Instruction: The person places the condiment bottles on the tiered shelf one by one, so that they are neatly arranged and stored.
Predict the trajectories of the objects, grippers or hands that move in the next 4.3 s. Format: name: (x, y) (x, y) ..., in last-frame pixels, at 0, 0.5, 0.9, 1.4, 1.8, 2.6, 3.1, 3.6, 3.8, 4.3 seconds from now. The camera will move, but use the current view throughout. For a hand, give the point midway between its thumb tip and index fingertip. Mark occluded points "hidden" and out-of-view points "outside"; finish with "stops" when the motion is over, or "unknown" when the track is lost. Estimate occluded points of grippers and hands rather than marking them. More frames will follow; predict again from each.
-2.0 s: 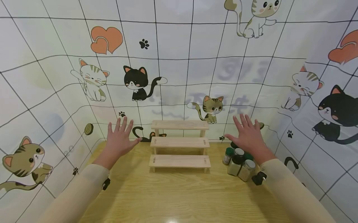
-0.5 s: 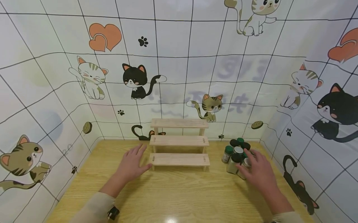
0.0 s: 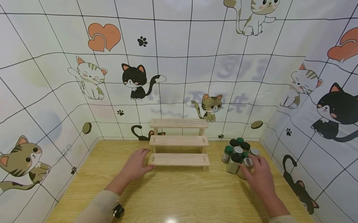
silver-lidded glass spice jar: (244, 168) (244, 168) (244, 169) (247, 164) (250, 154) (215, 131) (195, 119) (180, 116) (174, 115) (165, 115)
right hand: (246, 161) (246, 161) (248, 163) (250, 159) (254, 147) (219, 124) (198, 113) (181, 108) (175, 108) (165, 107)

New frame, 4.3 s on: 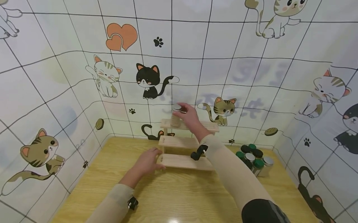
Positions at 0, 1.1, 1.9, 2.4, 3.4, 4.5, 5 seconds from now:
right hand: (177, 108) (175, 112) (205, 137) (230, 150) (259, 164) (257, 168) (257, 169)

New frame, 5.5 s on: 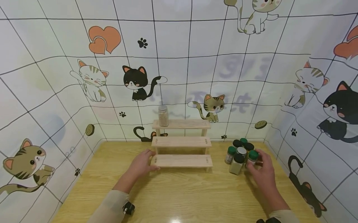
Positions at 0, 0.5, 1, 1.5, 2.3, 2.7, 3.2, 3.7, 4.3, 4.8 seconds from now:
green-capped spice bottle: (252, 159) (250, 147) (228, 134) (207, 122) (183, 116) stops
right hand: (255, 156) (253, 143) (231, 129) (210, 118) (185, 110) (184, 111) (185, 110) (197, 117) (221, 131) (238, 145)

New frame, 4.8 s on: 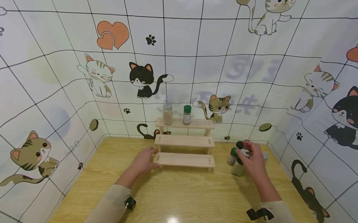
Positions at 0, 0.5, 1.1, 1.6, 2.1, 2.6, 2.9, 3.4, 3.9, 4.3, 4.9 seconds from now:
black-lidded glass spice jar: (238, 167) (238, 167) (240, 165) (241, 166) (240, 162) (234, 154) (230, 150) (221, 136) (211, 120) (204, 115) (203, 115)
right hand: (242, 146) (244, 158) (242, 162) (242, 163) (239, 160) (235, 150) (230, 146) (221, 131) (213, 114) (206, 110) (204, 110)

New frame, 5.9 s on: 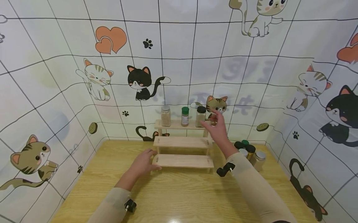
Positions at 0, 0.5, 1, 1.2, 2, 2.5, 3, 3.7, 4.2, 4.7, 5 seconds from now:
silver-lidded glass spice jar: (258, 161) (258, 161) (257, 161) (257, 161) (257, 161) (258, 162) (261, 156) (254, 146) (238, 140) (220, 134) (205, 134)
right hand: (209, 116) (220, 128) (242, 139) (254, 142) (262, 155) (262, 155) (266, 151) (258, 140) (242, 134) (223, 129) (207, 129)

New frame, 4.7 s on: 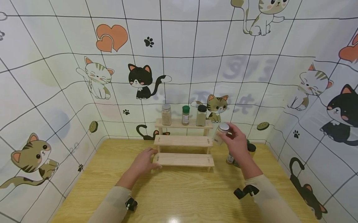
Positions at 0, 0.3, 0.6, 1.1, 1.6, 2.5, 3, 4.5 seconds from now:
silver-lidded glass spice jar: (221, 133) (206, 133) (194, 132) (177, 132) (170, 132) (165, 133) stops
right hand: (223, 128) (207, 128) (195, 127) (178, 126) (170, 126) (166, 127) (174, 131) (246, 153)

